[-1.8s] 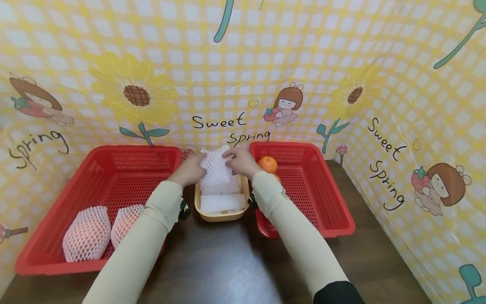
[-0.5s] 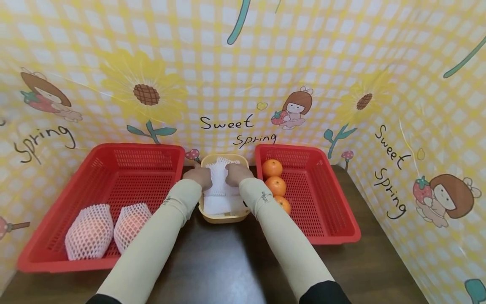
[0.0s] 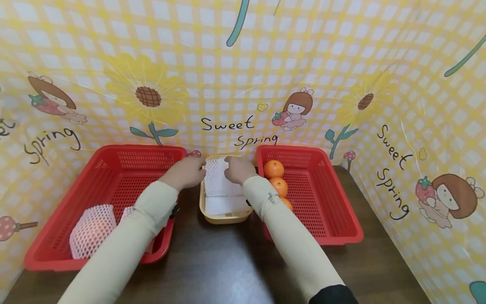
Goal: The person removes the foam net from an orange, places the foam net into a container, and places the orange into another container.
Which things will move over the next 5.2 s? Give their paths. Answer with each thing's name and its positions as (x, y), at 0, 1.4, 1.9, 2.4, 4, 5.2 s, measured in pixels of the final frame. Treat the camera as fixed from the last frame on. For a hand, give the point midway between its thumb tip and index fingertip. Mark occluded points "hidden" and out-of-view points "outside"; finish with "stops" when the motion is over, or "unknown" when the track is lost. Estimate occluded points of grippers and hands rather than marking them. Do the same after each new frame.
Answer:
white foam net: (128, 215) (148, 202) (149, 195) (168, 209) (223, 235) (195, 232)
orange: hidden (147, 202) (148, 195) (161, 209) (219, 235) (256, 182)
left hand: (199, 167) (145, 199) (145, 193) (161, 209) (207, 241) (177, 236)
right hand: (220, 164) (202, 185) (202, 190) (197, 212) unknown

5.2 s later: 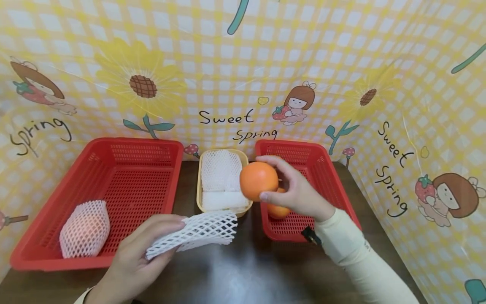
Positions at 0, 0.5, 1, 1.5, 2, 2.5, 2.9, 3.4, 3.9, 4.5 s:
white foam net: (194, 233) (189, 235) (170, 237) (169, 239) (172, 238) (182, 234) (193, 234) (198, 245) (219, 191) (224, 156)
orange: (258, 181) (285, 154) (292, 160) (291, 165) (291, 165) (294, 168) stops
left hand: (175, 236) (169, 238) (150, 239) (148, 240) (152, 240) (163, 236) (176, 234) (187, 221) (191, 173) (207, 150)
right hand: (249, 176) (274, 151) (282, 156) (281, 162) (282, 160) (277, 148) (230, 172) (192, 229) (220, 167) (225, 149)

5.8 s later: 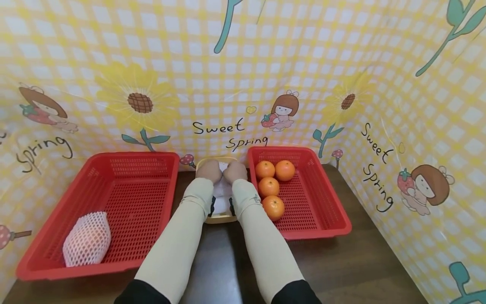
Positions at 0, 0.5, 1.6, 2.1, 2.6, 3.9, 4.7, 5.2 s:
white foam net: (87, 240) (87, 240) (87, 240) hidden hidden (188, 200) (205, 201) (208, 197)
orange: (87, 241) (87, 241) (87, 241) hidden hidden (182, 193) (200, 191) (213, 184)
right hand: (220, 173) (216, 176) (211, 149) (206, 158) (210, 167) (212, 192) (198, 204) (207, 195)

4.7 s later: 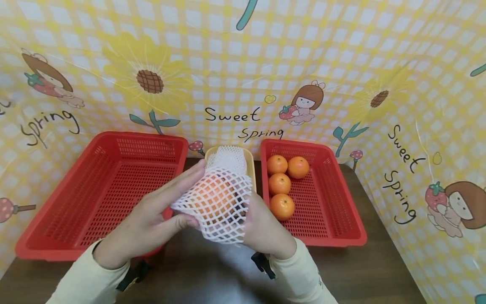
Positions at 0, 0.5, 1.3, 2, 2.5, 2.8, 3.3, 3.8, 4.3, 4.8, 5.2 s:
white foam net: (216, 203) (219, 198) (208, 199) (208, 208) (206, 214) (207, 216) (211, 223) (207, 238) (203, 233) (223, 189) (228, 141)
orange: (213, 197) (228, 191) (270, 167) (301, 161) (301, 178) (300, 182) (300, 184) (303, 188) stops
left hand: (193, 197) (193, 195) (185, 196) (188, 205) (188, 207) (188, 209) (191, 207) (197, 206) (207, 192) (196, 161) (208, 129)
right hand: (208, 204) (218, 194) (268, 155) (289, 155) (291, 173) (291, 175) (292, 177) (273, 166) (212, 233) (222, 188) (228, 138)

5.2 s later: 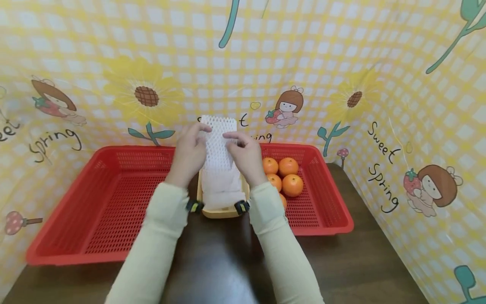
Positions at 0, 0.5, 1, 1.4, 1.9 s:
white foam net: (218, 144) (223, 172) stops
left hand: (199, 135) (206, 162) (207, 166) (208, 169) (209, 172)
right hand: (218, 141) (226, 162) (224, 170) (223, 177) (223, 178)

